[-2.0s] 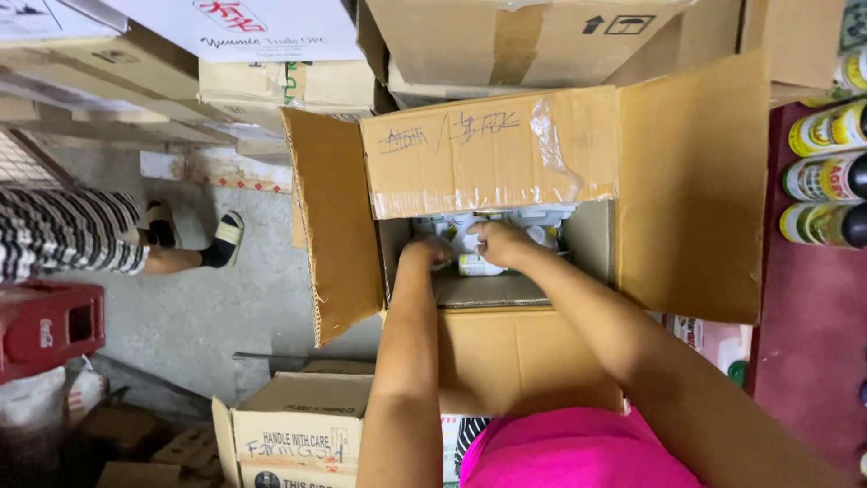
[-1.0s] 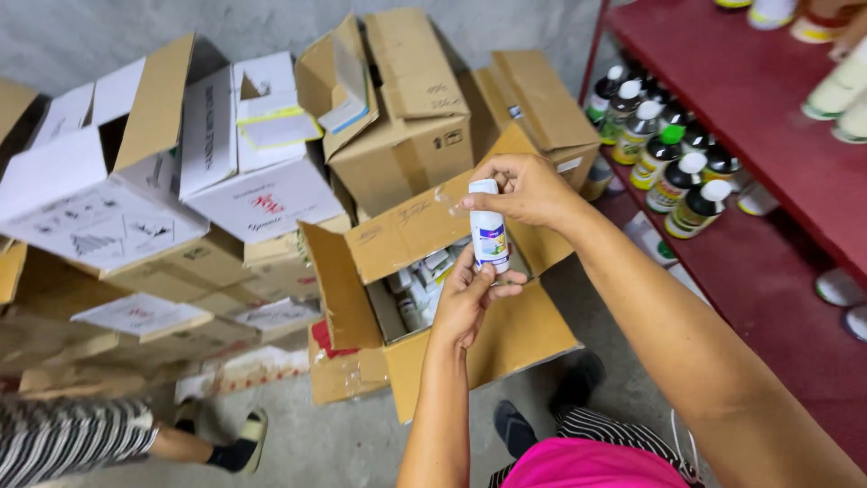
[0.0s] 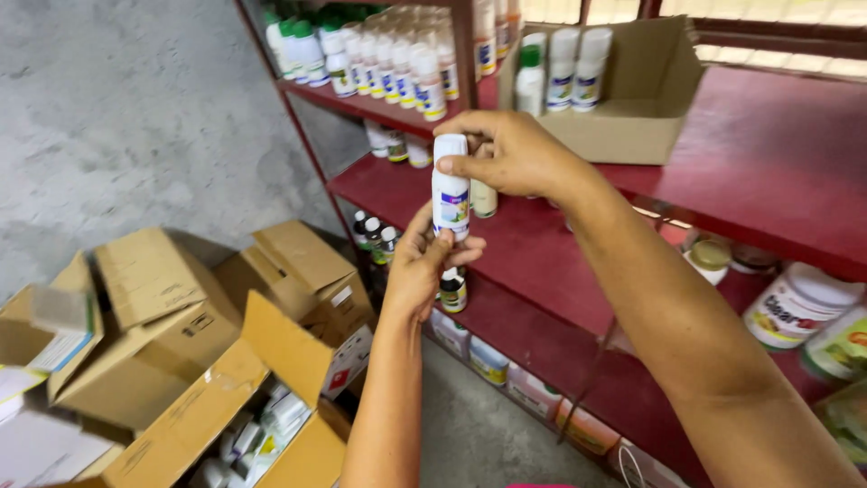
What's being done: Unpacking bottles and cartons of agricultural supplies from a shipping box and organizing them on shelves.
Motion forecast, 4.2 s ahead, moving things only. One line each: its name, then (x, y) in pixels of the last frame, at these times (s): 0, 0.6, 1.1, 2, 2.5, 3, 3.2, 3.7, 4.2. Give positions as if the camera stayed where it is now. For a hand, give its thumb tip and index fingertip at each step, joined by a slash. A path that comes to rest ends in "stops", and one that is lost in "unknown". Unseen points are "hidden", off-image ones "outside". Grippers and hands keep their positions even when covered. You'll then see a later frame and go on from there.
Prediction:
small white bottle with purple label: (451, 187) (601, 56) (625, 33) (627, 71) (630, 70) (625, 79) stops
left hand: (450, 229)/(450, 200) (587, 98)/(580, 57) (624, 55)/(613, 22) (600, 52)/(619, 33) (599, 57)/(617, 16) (514, 93)/(521, 75) (443, 138)/(445, 117) (246, 282)/(236, 282) (189, 480)/(192, 476)
right hand: (441, 169)/(437, 141) (615, 22)/(616, 1) (626, 22)/outside (632, 54)/(631, 32) (633, 40)/(639, 12) (528, 89)/(531, 86) (456, 130)/(456, 127) (253, 274)/(252, 271) (199, 451)/(192, 457)

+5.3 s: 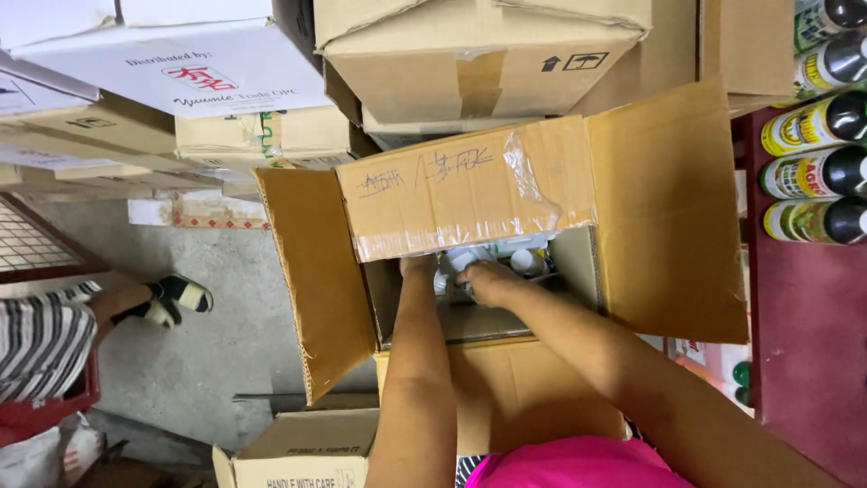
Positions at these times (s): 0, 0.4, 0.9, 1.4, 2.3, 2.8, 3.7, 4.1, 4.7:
small white bottle with purple label: hidden hidden (462, 282) (588, 263) hidden hidden hidden hidden hidden
left hand: (434, 248)/(429, 230) (429, 247)/(428, 233) (463, 239)/(470, 255) (552, 260)/(600, 261) unknown
right hand: (479, 291)/(459, 281) (482, 282)/(460, 275) (492, 310)/(467, 255) (585, 341)/(592, 282) unknown

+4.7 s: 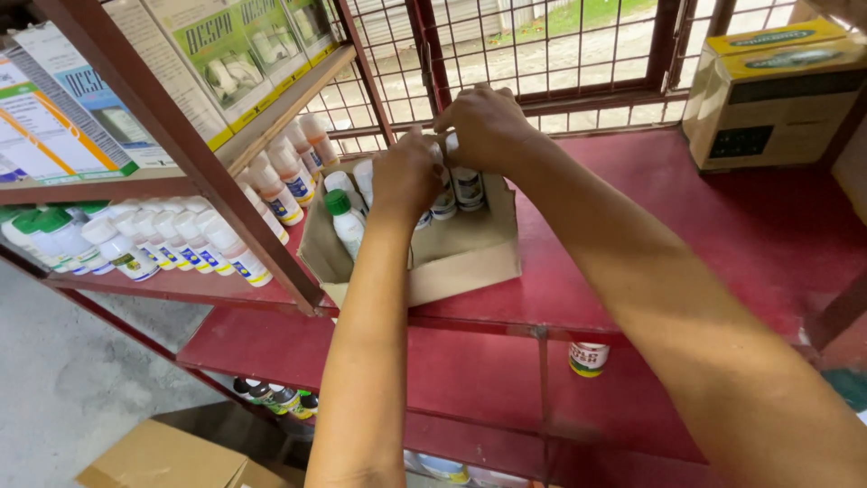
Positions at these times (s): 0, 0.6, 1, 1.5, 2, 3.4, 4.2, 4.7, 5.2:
small white bottle with purple label: (466, 176) (452, 189) (452, 189) hidden hidden hidden hidden hidden hidden
left hand: (438, 164)/(439, 135) (328, 301)/(320, 305) (249, 440)/(238, 440) outside outside outside outside outside outside
right hand: (444, 165)/(439, 136) (349, 296)/(349, 285) (273, 427)/(269, 422) outside outside outside outside outside outside

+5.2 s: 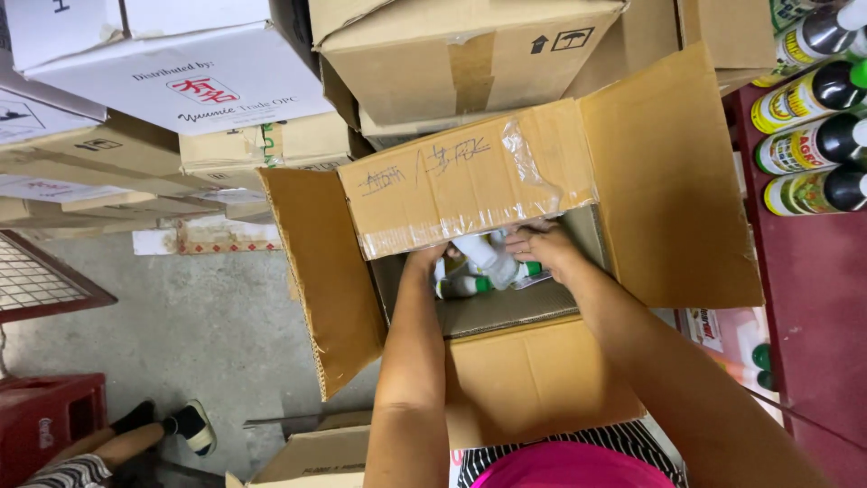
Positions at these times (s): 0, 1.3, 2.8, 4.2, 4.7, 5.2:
small white bottle with purple label: (475, 249) (590, 268) hidden hidden hidden hidden
left hand: (455, 222)/(458, 226) (537, 269)/(539, 221) unknown
right hand: (520, 228)/(510, 229) (606, 240)/(618, 182) unknown

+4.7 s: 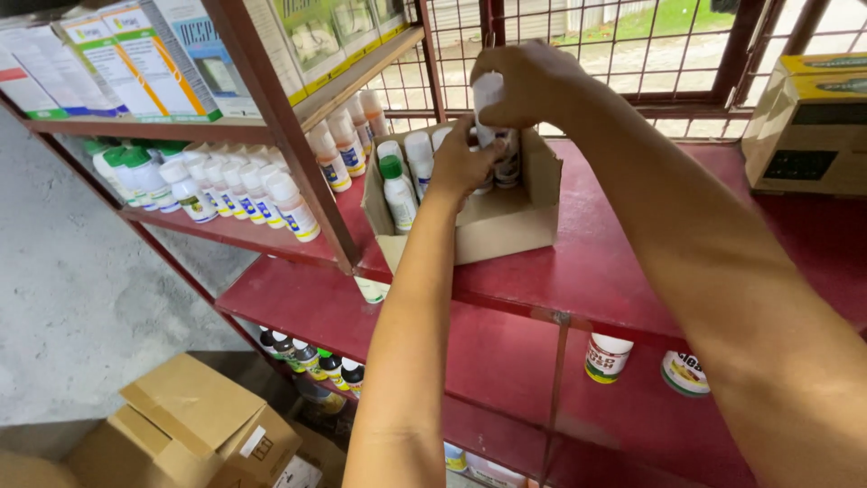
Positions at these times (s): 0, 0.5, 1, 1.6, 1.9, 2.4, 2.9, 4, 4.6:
small white bottle with purple label: (490, 114) (514, 153) (521, 158) (523, 167) (516, 180) stops
left hand: (502, 140)/(485, 115) (529, 227)/(517, 225) (517, 183)/(503, 176) (514, 193)/(510, 173) (493, 163)/(485, 128) (362, 290)/(354, 251) outside outside outside
right hand: (487, 118)/(478, 77) (506, 152)/(504, 111) (521, 157)/(523, 122) (516, 162)/(530, 136) (500, 157)/(509, 136) (379, 283)/(374, 257) outside outside outside

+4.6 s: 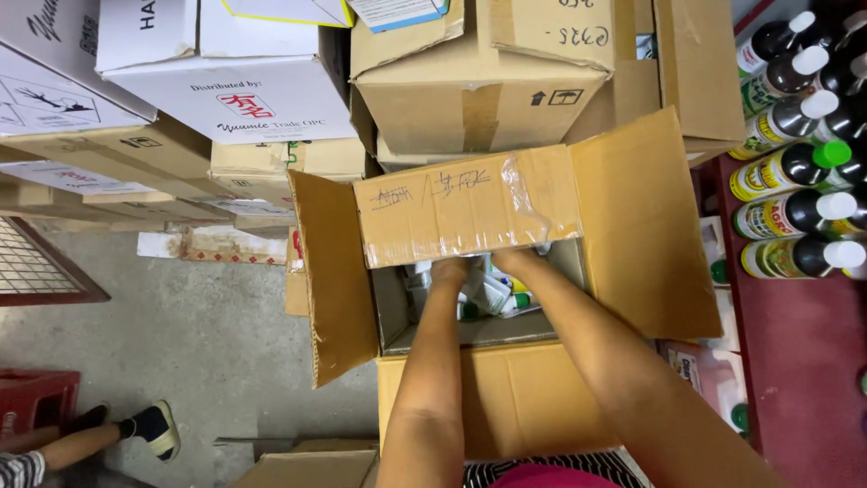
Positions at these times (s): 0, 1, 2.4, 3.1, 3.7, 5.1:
small white bottle with purple label: hidden (460, 282) outside hidden hidden hidden
left hand: (477, 261)/(464, 249) (480, 306)/(482, 279) outside unknown
right hand: (497, 245)/(488, 223) (497, 274)/(485, 265) outside unknown

